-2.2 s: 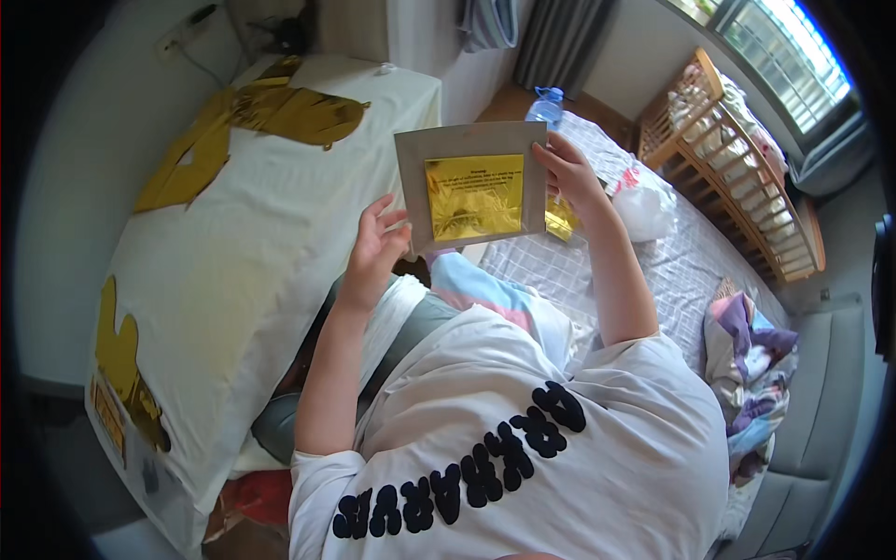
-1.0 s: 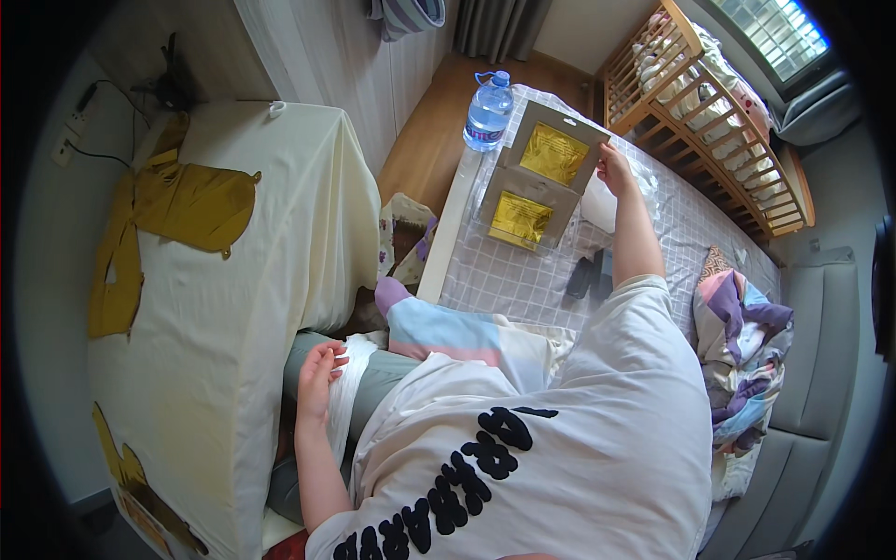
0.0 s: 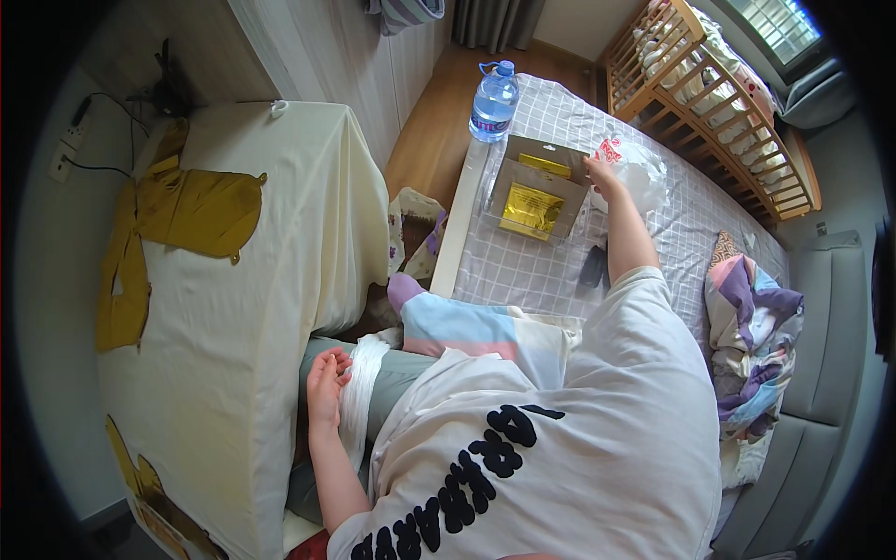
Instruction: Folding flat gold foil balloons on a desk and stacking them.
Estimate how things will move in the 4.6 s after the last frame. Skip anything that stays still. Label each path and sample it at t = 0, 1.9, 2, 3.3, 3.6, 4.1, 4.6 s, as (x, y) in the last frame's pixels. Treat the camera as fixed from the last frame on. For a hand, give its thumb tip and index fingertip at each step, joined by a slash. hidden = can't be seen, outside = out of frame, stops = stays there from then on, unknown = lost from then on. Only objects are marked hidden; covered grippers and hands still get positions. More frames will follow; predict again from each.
gray card package with gold foil: (540, 176) (407, 399) (407, 399) hidden hidden hidden hidden
left hand: (329, 355)/(339, 349) (339, 513)/(341, 502) (340, 519)/(341, 507) (322, 539)/(322, 537) (326, 539)/(327, 538) (326, 536)/(327, 536) outside/(356, 558)
right hand: (580, 157)/(580, 166) (335, 509)/(328, 515) (336, 513)/(329, 518) (311, 539)/(308, 537) (316, 534)/(308, 533) (310, 543)/(302, 546) (176, 420)/(169, 419)

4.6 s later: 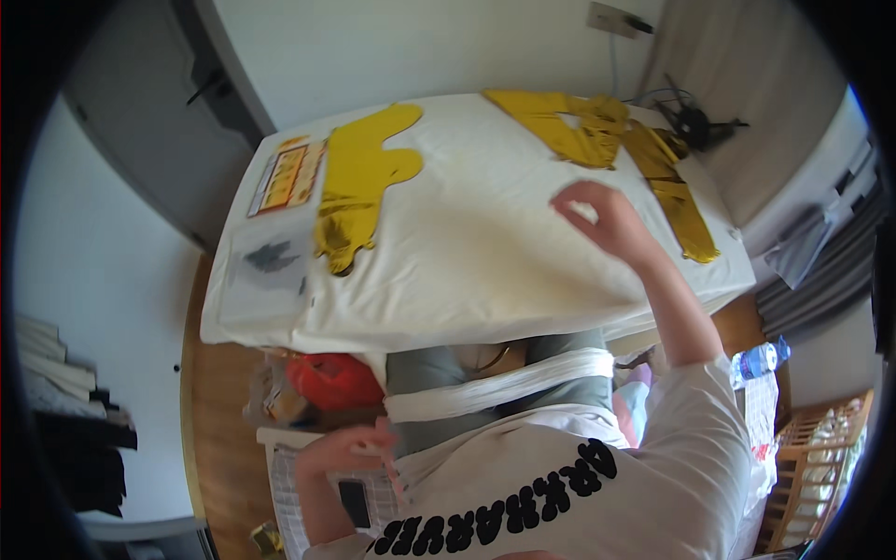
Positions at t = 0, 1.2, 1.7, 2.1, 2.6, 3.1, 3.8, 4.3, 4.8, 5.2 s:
gold foil letter A balloon: (567, 123) (567, 123) (564, 117) (563, 119) (565, 117) (562, 117) (563, 127) (569, 86) (592, 47) (651, 46)
left hand: (376, 462)/(389, 438) (542, 116)/(544, 115) (566, 165)/(561, 152) (563, 165)/(561, 147) (561, 168)/(558, 151) (558, 166)/(558, 160) (564, 172)/(556, 163) (565, 168)/(561, 161) (563, 166)/(561, 160) (570, 156)/(558, 122)
right hand: (562, 220)/(555, 209) (571, 161)/(571, 160) (577, 159)/(582, 154) (570, 153)/(574, 150) (553, 158)/(557, 150) (564, 161)/(571, 161) (589, 107)/(590, 107) (608, 78)/(608, 77) (638, 4)/(638, 2) (686, 4)/outside

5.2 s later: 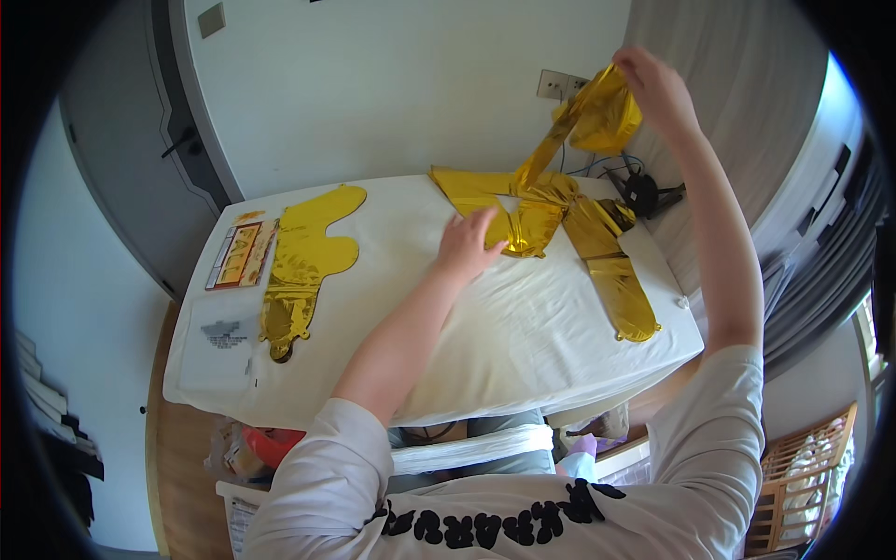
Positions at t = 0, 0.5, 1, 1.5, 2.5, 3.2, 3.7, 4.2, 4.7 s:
gold foil letter A balloon: (591, 119) (584, 309) (496, 305) (399, 302) stops
gold foil letter F balloon: (304, 260) (304, 260) (304, 260) (304, 260) (304, 260) (301, 254) (304, 257) (307, 252) (362, 159)
left hand: (505, 241)/(492, 208) (510, 290)/(515, 247) (403, 411)/(400, 370) (343, 344)/(320, 311) (247, 353)/(230, 337) (317, 416)/(323, 405) (321, 411)/(320, 393) (299, 343)/(282, 333) (296, 347)/(284, 337)
right hand: (628, 69)/(624, 61) (681, 400)/(690, 405) (610, 133)/(622, 97) (437, 282)/(433, 252) (294, 373)/(293, 356) (285, 347)/(286, 347) (276, 326)/(286, 322) (282, 283)/(284, 294) (414, 105)/(402, 110)

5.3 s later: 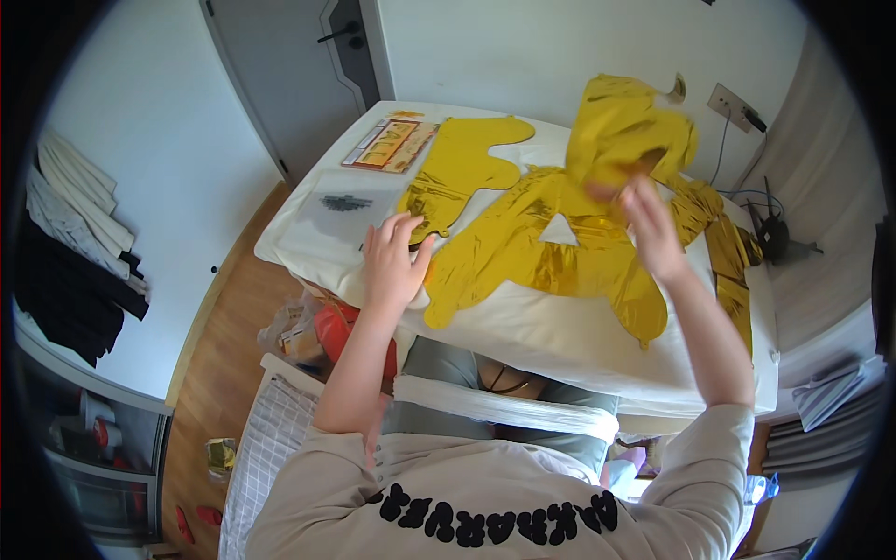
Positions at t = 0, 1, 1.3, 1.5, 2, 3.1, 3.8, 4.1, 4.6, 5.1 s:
gold foil letter F balloon: (627, 137) (574, 249) stops
left hand: (429, 243)/(418, 225) (466, 311)/(471, 281) (460, 307)/(471, 281) (460, 311)/(472, 287) (387, 525)/(539, 509) (726, 336)/(736, 305) (729, 346)/(732, 338) (730, 351)/(730, 341) (732, 346)/(732, 335) (736, 343)/(734, 331)
right hand: (622, 193)/(610, 202) (558, 360)/(548, 331) (558, 352)/(547, 329) (559, 351)/(546, 327) (702, 311)/(705, 296) (746, 326)/(743, 333) (748, 354)/(755, 331) (751, 356)/(752, 335) (751, 338)/(749, 339) (747, 349)/(748, 341)

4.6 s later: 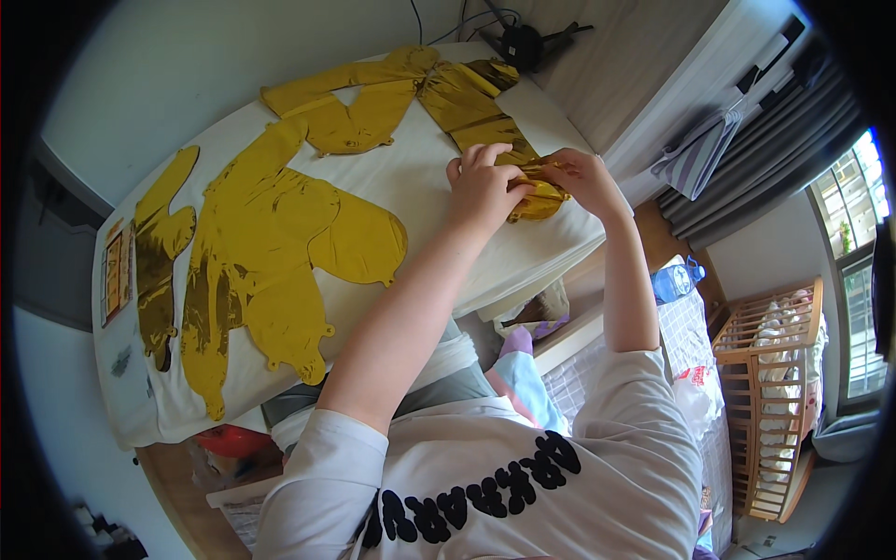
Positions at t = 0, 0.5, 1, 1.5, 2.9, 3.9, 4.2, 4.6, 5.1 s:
gold foil letter L balloon: (480, 123) (480, 125) (480, 121) (490, 124) (498, 113) outside outside outside (651, 83)
left hand: (528, 190)/(519, 179) (530, 184)/(519, 173) (528, 175)/(520, 157) (536, 210)/(531, 188) (531, 201)/(523, 192) (540, 192)/(514, 199) (541, 181)/(521, 188) (524, 164)/(509, 139) (555, 127)/(540, 88)
right hand: (547, 167)/(547, 167) (551, 179)/(548, 170) (544, 170)/(543, 163) (526, 128)/(531, 132) (511, 94)/(517, 96) outside unknown

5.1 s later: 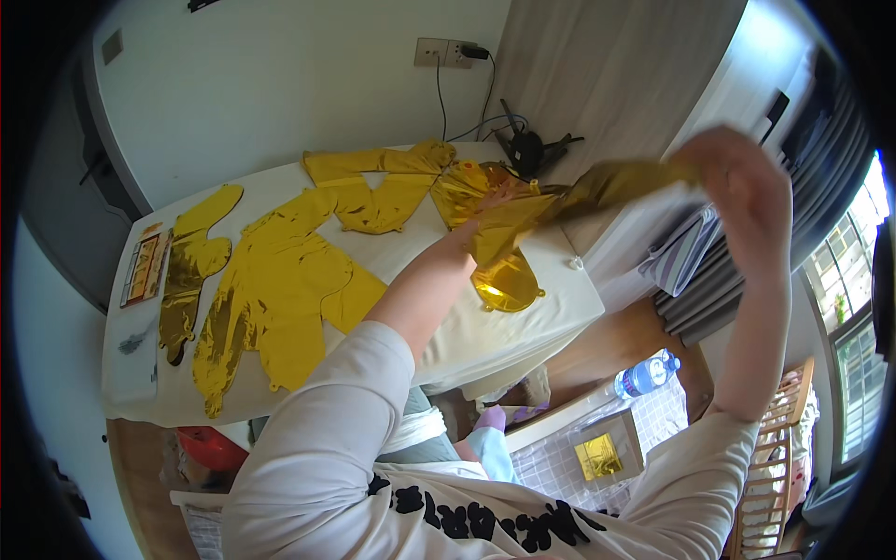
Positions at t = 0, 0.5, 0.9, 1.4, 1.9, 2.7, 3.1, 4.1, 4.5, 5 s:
gold foil letter L balloon: (574, 200) (586, 424) (619, 518) (529, 514) (452, 508) (263, 237) (273, 295) stops
left hand: (536, 223)/(527, 185) (527, 215)/(520, 195) outside/(583, 480) (416, 521)/(443, 521) outside (242, 311)/(264, 306) (246, 295)/(258, 284) (264, 290)/(260, 257) (262, 291)/(256, 258) (257, 274)/(252, 244)
right hand: (700, 164)/(681, 149) (701, 512)/(702, 510) (671, 536)/(689, 510) (547, 463)/(530, 457) (459, 439)/(432, 432) (294, 227)/(325, 189) (327, 312)/(323, 281) (333, 314)/(326, 283) (334, 317)/(326, 286) unknown

